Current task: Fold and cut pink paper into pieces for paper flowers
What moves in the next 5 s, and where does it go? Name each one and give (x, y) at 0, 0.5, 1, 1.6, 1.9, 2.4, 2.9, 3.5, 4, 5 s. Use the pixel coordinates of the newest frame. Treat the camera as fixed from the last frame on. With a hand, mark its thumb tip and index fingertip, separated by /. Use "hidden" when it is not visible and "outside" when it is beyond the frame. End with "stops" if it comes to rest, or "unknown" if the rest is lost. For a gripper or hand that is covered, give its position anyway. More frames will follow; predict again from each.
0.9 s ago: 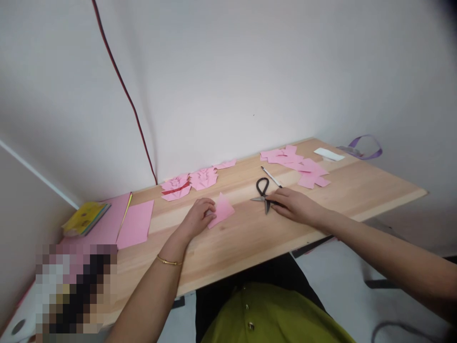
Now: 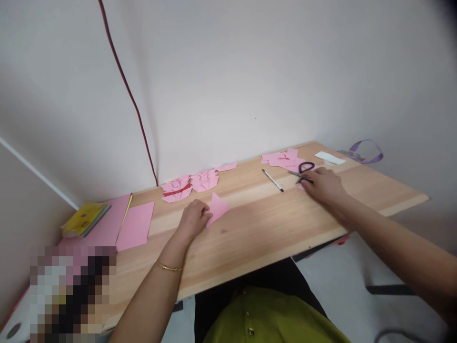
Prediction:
folded pink paper triangle: (216, 211) (214, 213) (217, 207) (214, 213) (210, 216) (230, 240) (214, 186) (214, 185) (212, 186) (210, 187)
pink paper offcut strip: (222, 204) (216, 198) (230, 191) (284, 163) stops
left hand: (210, 214)/(208, 212) (209, 214)/(210, 208) (216, 219)/(215, 206) (206, 206)/(211, 203) (202, 205)/(206, 202) (207, 202)/(211, 205) (207, 186)/(202, 192) (211, 191)/(205, 196) (201, 187)/(199, 193) (209, 190)/(206, 192)
right hand: (301, 180)/(301, 175) (219, 205)/(214, 197) (241, 184)/(235, 181) (258, 172)/(253, 170) (224, 252)/(211, 223) (232, 233)/(224, 222) (219, 187)/(221, 188) (220, 194)/(226, 196) (220, 192)/(226, 196) (219, 194)/(222, 196)

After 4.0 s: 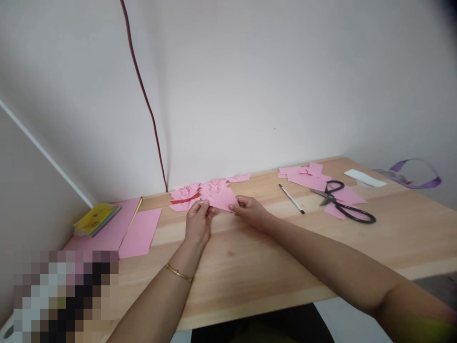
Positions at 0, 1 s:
left hand: (209, 200)/(208, 205) (219, 204)/(215, 206)

